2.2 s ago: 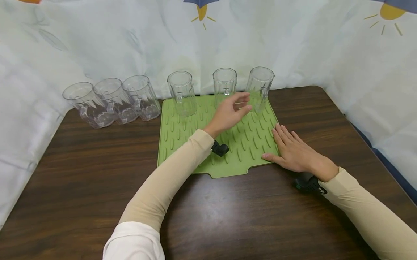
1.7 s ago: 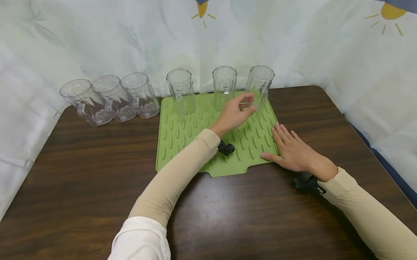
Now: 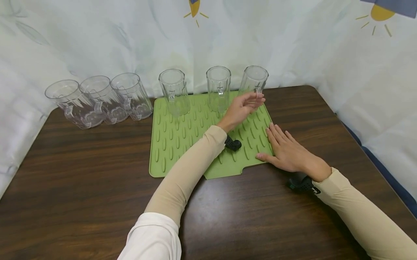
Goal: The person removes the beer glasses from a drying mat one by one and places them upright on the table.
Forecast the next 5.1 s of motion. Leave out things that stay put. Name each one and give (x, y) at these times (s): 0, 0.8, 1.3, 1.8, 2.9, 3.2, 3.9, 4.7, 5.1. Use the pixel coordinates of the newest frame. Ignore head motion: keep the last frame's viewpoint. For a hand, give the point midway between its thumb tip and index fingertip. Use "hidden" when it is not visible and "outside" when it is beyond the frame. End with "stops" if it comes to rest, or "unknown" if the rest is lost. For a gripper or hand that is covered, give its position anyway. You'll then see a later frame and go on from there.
clear beer mug with handle: (251, 87) (251, 86) (250, 84) (249, 84) (256, 92) (257, 97) (258, 107) (253, 115) (249, 116)
left hand: (254, 100) (257, 99) (250, 97) (252, 96) (256, 108) (256, 115) (249, 126) (239, 134) (233, 136)

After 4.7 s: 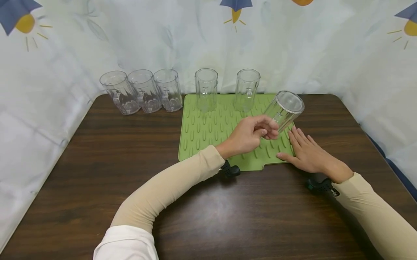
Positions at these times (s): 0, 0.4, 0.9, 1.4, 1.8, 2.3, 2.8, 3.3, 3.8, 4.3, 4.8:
clear beer mug with handle: (282, 113) (278, 114) (271, 115) (263, 116) (254, 116) (245, 113) (238, 113) (235, 115) (233, 116) (230, 117) (229, 117)
left hand: (266, 130) (260, 131) (254, 133) (243, 137) (238, 138) (231, 135) (227, 135) (226, 138) stops

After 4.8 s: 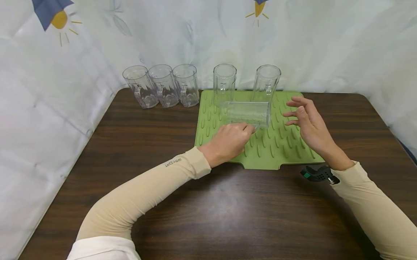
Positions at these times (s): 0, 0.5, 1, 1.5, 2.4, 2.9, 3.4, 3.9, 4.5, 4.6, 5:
clear beer mug with handle: (247, 114) (247, 114) (247, 114) (250, 114) (252, 115) (253, 115) (254, 113) (256, 112) stops
left hand: (240, 135) (241, 133) (243, 133) (245, 135) (248, 136) stops
right hand: (290, 102) (285, 103) (280, 104) (275, 104) (269, 105) (265, 109) (266, 109) (268, 108) stops

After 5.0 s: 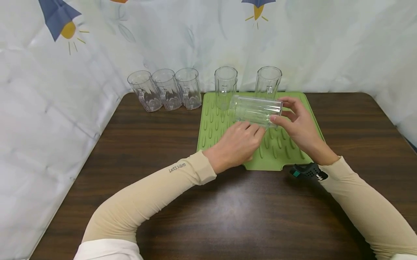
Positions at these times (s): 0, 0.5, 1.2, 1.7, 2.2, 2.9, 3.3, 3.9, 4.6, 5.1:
clear beer mug with handle: (257, 111) (262, 109) (273, 105) (274, 102) (272, 98) (269, 97) (265, 98) (260, 98) (259, 98) (257, 97)
left hand: (251, 135) (253, 129) (233, 110) (229, 115) (236, 117) (248, 116) (246, 112) (241, 108) (238, 109) (236, 108)
right hand: (270, 107) (275, 106) (286, 102) (289, 100) (289, 96) (285, 95) (281, 96) (276, 97) (272, 99) (277, 95)

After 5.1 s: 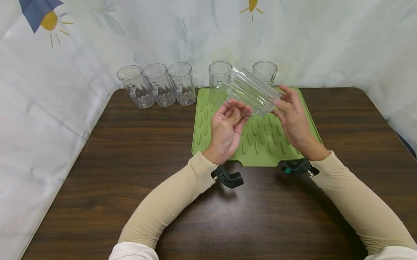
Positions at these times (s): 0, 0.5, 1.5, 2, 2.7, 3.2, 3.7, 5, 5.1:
clear beer mug with handle: (253, 92) (248, 92) (230, 102) (217, 106) (196, 109) (178, 112) (161, 114) (132, 112) (131, 112)
left hand: (232, 104) (229, 104) (216, 116) (205, 119) (183, 122) (165, 125) (149, 128) (121, 130) (121, 130)
right hand: (273, 91) (283, 89) (294, 104) (294, 115) (294, 127) (295, 133) (297, 135) unknown

